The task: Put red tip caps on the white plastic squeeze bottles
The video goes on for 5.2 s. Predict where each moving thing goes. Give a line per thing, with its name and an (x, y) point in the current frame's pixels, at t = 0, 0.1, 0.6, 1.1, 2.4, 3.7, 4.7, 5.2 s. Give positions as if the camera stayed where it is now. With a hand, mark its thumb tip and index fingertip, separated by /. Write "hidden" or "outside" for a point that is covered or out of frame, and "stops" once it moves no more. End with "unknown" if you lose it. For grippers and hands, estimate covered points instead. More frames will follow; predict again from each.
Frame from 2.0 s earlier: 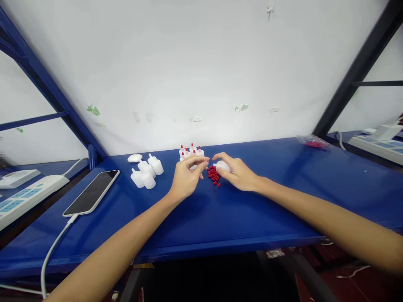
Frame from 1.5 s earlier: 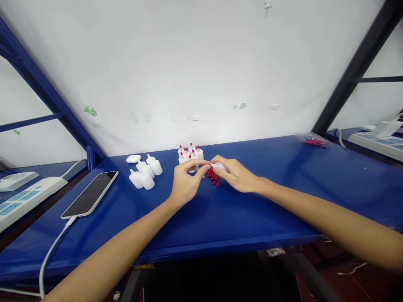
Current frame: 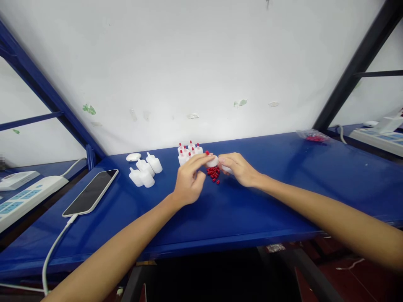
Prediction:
white plastic squeeze bottle: (212, 161) (202, 166) (190, 161) stops
white plastic squeeze bottle: hidden (228, 165) (234, 161) (230, 165) (228, 160) (219, 168) (220, 170) (224, 172)
red tip cap: (207, 154) (201, 158) (194, 155) (187, 153) stops
red tip cap: hidden hidden hidden hidden (205, 172) (209, 163) (217, 162) (221, 162)
left hand: (200, 171)/(215, 161) (197, 168)/(207, 165) (198, 172)/(201, 170) (205, 175)/(213, 165) (204, 182)/(203, 179) (211, 168)/(210, 158) (214, 176)/(216, 167) (222, 189)/(229, 166)
right hand: (218, 157)/(225, 171) (220, 153)/(226, 169) (226, 149)/(231, 166) (224, 153)/(231, 168) (223, 166)/(225, 167) (214, 173)/(213, 170) (216, 164)/(226, 175) (221, 156)/(224, 173)

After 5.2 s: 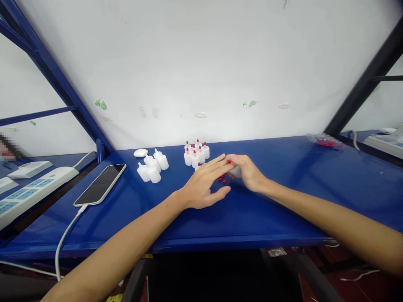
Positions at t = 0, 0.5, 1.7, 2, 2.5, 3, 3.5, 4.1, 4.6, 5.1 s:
white plastic squeeze bottle: (235, 170) (201, 166) stops
white plastic squeeze bottle: hidden (235, 164) (240, 163) (234, 161) (230, 172) (230, 173) (198, 157) (194, 158) hidden hidden
red tip cap: (229, 161) (198, 155) stops
red tip cap: hidden hidden (214, 173) (214, 172) (220, 169) (209, 161) (198, 153) hidden hidden hidden
left hand: (228, 188)/(237, 166) (199, 162)/(203, 161) (211, 173)/(212, 173) (213, 174)/(213, 172) (220, 173)/(222, 168) (220, 177)/(223, 177) (203, 160)/(203, 158) (196, 160)/(197, 154) (218, 183)/(224, 180) (219, 182)/(219, 182)
right hand: (229, 155)/(231, 173) (231, 152)/(232, 169) (234, 159)/(236, 165) (226, 164)/(225, 166) (229, 171)/(228, 178) (218, 174)/(222, 182) (226, 159)/(231, 172) (228, 157)/(231, 168) (227, 157)/(228, 169) (229, 166)/(226, 165)

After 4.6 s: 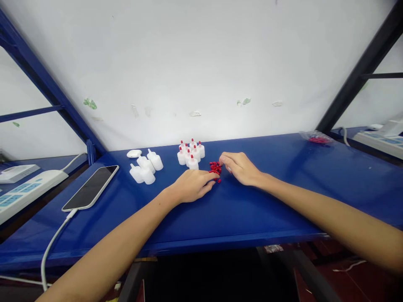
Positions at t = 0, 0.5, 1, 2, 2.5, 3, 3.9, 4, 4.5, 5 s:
white plastic squeeze bottle: hidden (227, 163) (219, 165) (223, 173) (229, 173) (200, 181) (197, 174) (196, 174) (195, 170) (195, 170)
red tip cap: hidden hidden (212, 168) (214, 173) (204, 174) (197, 175) (195, 169) (195, 169) (194, 165) (194, 165)
left hand: (214, 183)/(219, 180) (214, 181)/(215, 182) (214, 169)/(214, 167) (222, 175)/(215, 174) (220, 179)/(223, 177) (202, 178)/(198, 178) (266, 279)/(239, 252) (260, 270)/(237, 249) (259, 270)/(238, 254) (258, 262)/(237, 250)
right hand: (221, 156)/(223, 168) (224, 165)/(221, 164) (216, 171)/(207, 165) (216, 181)/(216, 178) (213, 177)/(211, 184) (221, 161)/(219, 162) (145, 162)/(144, 150) (135, 166)/(133, 157) (141, 172)/(136, 166) (148, 189)/(143, 181)

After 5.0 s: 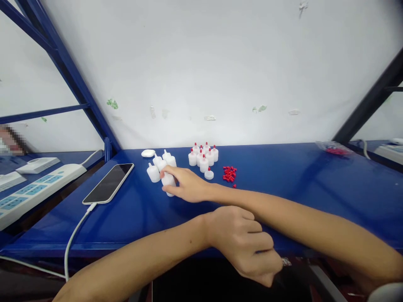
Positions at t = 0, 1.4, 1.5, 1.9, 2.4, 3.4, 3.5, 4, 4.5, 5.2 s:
white plastic squeeze bottle: (167, 178) (255, 154) (255, 155) (247, 168) (262, 160) (244, 157) (244, 158) (246, 159) stops
white plastic squeeze bottle: (171, 191) (254, 172) (256, 173) (259, 173) (263, 172) (240, 172) (240, 172) (242, 172) stops
left hand: (284, 272)/(260, 258) (237, 184)/(237, 181) (237, 180)/(237, 178) (237, 183)/(238, 180) (237, 184)/(237, 180) (244, 191)/(245, 190) (244, 188)/(245, 188) (250, 182)/(250, 183) (250, 186)/(251, 185) (248, 181)/(249, 180)
right hand: (166, 188)/(161, 181) (246, 157)/(249, 155) (245, 157)/(248, 155) (240, 171)/(242, 169) (253, 154)/(254, 155) (246, 141)/(241, 148) (246, 142)/(241, 148) (247, 147)/(243, 151) (249, 142)/(246, 151) (256, 142)/(249, 147)

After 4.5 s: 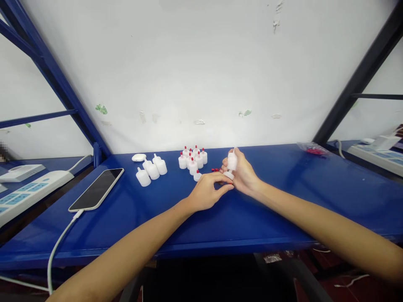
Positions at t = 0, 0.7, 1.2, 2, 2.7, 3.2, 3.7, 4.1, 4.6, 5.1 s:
white plastic squeeze bottle: (232, 160) (231, 160) (229, 166) (223, 174) (223, 172) (225, 172) (228, 174) (227, 175) (229, 176) (190, 164)
left hand: (234, 187)/(236, 187) (232, 183)/(234, 181) (231, 185)/(232, 184) (218, 169)/(217, 166) (216, 169)/(218, 167) (216, 172)/(221, 171) (216, 177)/(223, 166) (216, 179)/(225, 168) (221, 181)/(228, 172) (195, 164)/(196, 162)
right hand: (232, 146)/(230, 154) (237, 146)/(232, 151) (230, 152)/(227, 155) (219, 177)/(219, 179) (218, 174)/(218, 177) (216, 170)/(220, 177) (215, 171)/(221, 182) (215, 174)/(221, 184) (219, 176)/(224, 185) (222, 166)/(231, 179)

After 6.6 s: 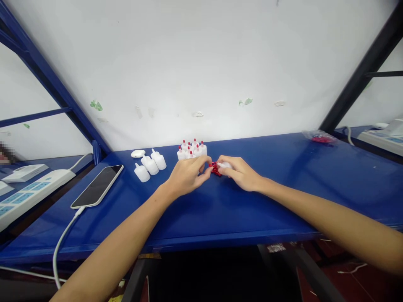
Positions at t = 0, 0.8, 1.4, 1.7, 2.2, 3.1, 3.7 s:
white plastic squeeze bottle: (224, 166) (226, 171) (227, 172) (195, 164) (189, 160) (193, 159) hidden
red tip cap: (212, 164) hidden hidden (194, 157) (188, 154) hidden hidden
left hand: (210, 169)/(211, 165) (217, 175)/(218, 175) (218, 176)/(221, 175) (198, 161)/(199, 159) (188, 161)/(190, 157) (211, 175)/(213, 174) (214, 162)/(219, 158)
right hand: (219, 169)/(220, 172) (214, 173)/(220, 180) (216, 173)/(222, 179) (222, 160)/(221, 166) (228, 157)/(223, 160) (230, 156)/(225, 166) (223, 159)/(220, 169)

